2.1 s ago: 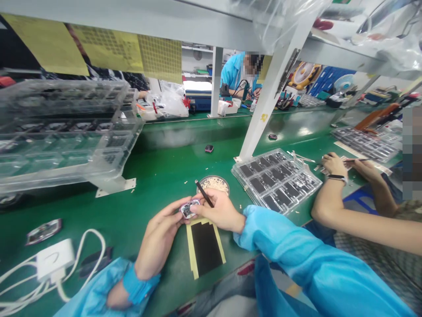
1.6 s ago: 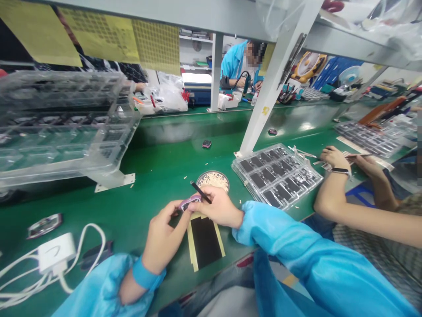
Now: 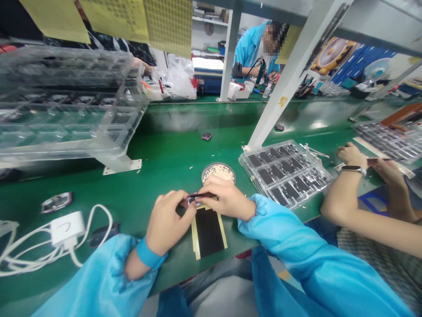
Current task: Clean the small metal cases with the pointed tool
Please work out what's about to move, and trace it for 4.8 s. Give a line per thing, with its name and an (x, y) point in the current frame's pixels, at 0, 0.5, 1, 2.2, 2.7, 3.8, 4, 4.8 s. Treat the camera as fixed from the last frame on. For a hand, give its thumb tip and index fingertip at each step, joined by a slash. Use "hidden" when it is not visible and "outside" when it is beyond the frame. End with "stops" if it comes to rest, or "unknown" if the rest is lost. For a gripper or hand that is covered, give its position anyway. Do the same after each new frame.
black pointed tool: (203, 195) (232, 173) (240, 178) (224, 195) (231, 193) (237, 209) (234, 210) (231, 206)
small purple metal case: (189, 202) (192, 190) (147, 150) stops
small purple metal case: (206, 137) (206, 137) (208, 136) (195, 212) (190, 212) (194, 216) stops
left hand: (192, 202)/(190, 207) (189, 188)/(185, 194) (210, 138)/(201, 130) (199, 211)/(203, 201) (199, 210)/(198, 200) (208, 206)/(202, 203) stops
right hand: (199, 201)/(195, 198) (227, 176)/(227, 177) (234, 182)/(246, 194) (211, 203)/(212, 200) (216, 201)/(216, 201) (220, 212)/(218, 211) (217, 213)/(214, 211) (214, 216)/(215, 210)

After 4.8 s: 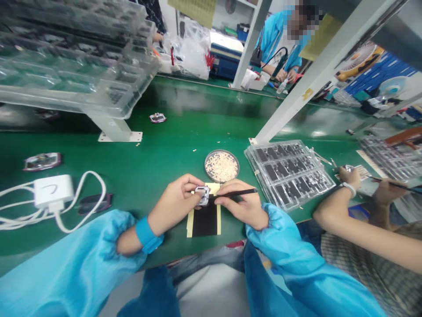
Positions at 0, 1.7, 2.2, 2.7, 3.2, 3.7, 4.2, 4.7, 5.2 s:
black pointed tool: (235, 194) (322, 171) (289, 164) (227, 170) (219, 174) stops
small purple metal case: (202, 195) hidden (210, 195) (203, 180) (202, 178) (202, 177) (205, 178) stops
right hand: (216, 202)/(218, 195) (318, 178)/(324, 175) (281, 169)/(281, 166) (210, 177)/(211, 181) (203, 182)/(208, 185) (205, 178)/(209, 184) (205, 182)/(210, 173) (202, 183)/(203, 178) (200, 187)/(200, 178)

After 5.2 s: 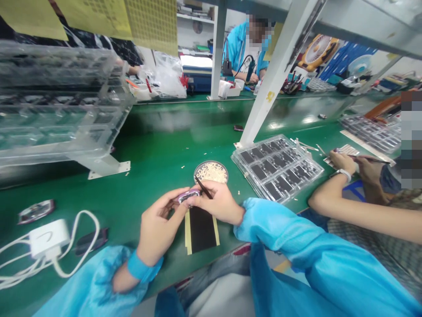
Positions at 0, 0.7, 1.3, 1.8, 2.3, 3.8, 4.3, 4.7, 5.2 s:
black pointed tool: (204, 188) (201, 185) (206, 180) (203, 193) (211, 181) (242, 192) (248, 187) (244, 189) (233, 188)
small purple metal case: (189, 195) (183, 198) (186, 198) (186, 200) (186, 198) (164, 149) stops
small purple metal case: (238, 129) (238, 129) (238, 129) (238, 129) (238, 129) (225, 125) (205, 130) (155, 210) (115, 208)
left hand: (189, 202)/(187, 191) (191, 201)/(188, 192) (193, 199)/(191, 191) (190, 202)/(191, 195) (187, 200)/(190, 192) (230, 131)/(223, 125) (211, 130)/(209, 132) (178, 169)/(191, 183) (172, 191)/(173, 182)
right hand: (187, 204)/(188, 195) (182, 202)/(195, 198) (192, 192)/(198, 188) (195, 201)/(195, 198) (202, 188)/(203, 186) (237, 194)/(246, 203) (240, 190)/(241, 200) (237, 189)/(234, 194) (221, 195)/(223, 195)

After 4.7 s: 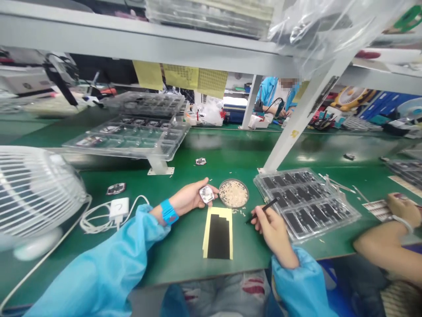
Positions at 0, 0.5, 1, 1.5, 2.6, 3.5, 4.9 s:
black pointed tool: (263, 210) (253, 205) (226, 197) (228, 197) (229, 198) (230, 200) (240, 208)
small purple metal case: (206, 194) (181, 191) (188, 198) (194, 194) (189, 186) (190, 187) (208, 205)
left hand: (210, 178)/(218, 193) (202, 195)/(204, 188) (206, 197)/(209, 194) (208, 195)/(209, 192) (204, 189)/(203, 186) (203, 188)/(203, 185) (217, 209)/(214, 207)
right hand: (256, 208)/(253, 213) (241, 209)/(242, 210) (214, 199)/(211, 197) (213, 201)/(213, 199) (215, 201)/(214, 199) (217, 203)/(216, 201) (228, 210)/(228, 208)

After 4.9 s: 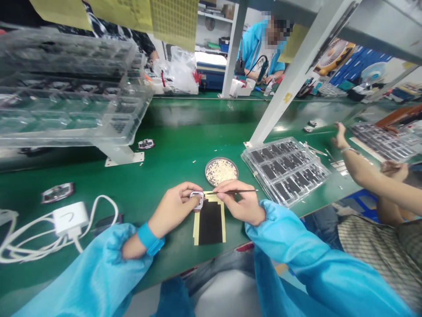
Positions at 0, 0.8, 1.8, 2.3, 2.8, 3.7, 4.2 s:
black pointed tool: (233, 191) (224, 197) (232, 194) (240, 192) (311, 150) (296, 134) (219, 171)
small purple metal case: (196, 200) (197, 198) (197, 193) (190, 190) (192, 192) (195, 195) (191, 180)
left hand: (206, 196)/(202, 192) (205, 193)/(202, 189) (205, 189)/(202, 183) (201, 189)/(196, 178) unknown
right hand: (220, 195)/(220, 194) (212, 200)/(210, 198) (218, 198)/(216, 193) (233, 190)/(225, 200) (302, 145)/(292, 157) (282, 140)/(283, 142) (201, 177)/(204, 179)

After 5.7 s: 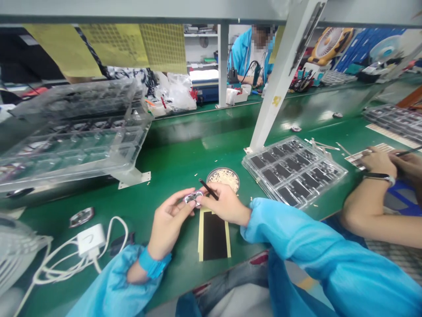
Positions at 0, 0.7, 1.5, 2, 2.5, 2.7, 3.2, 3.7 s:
right hand: (193, 201)/(198, 196) (189, 198)/(199, 195) (195, 196)/(200, 195) (197, 200)/(204, 199) (196, 199)/(207, 198) (192, 198)/(203, 200) (193, 197)/(199, 194) (202, 189)/(199, 189)

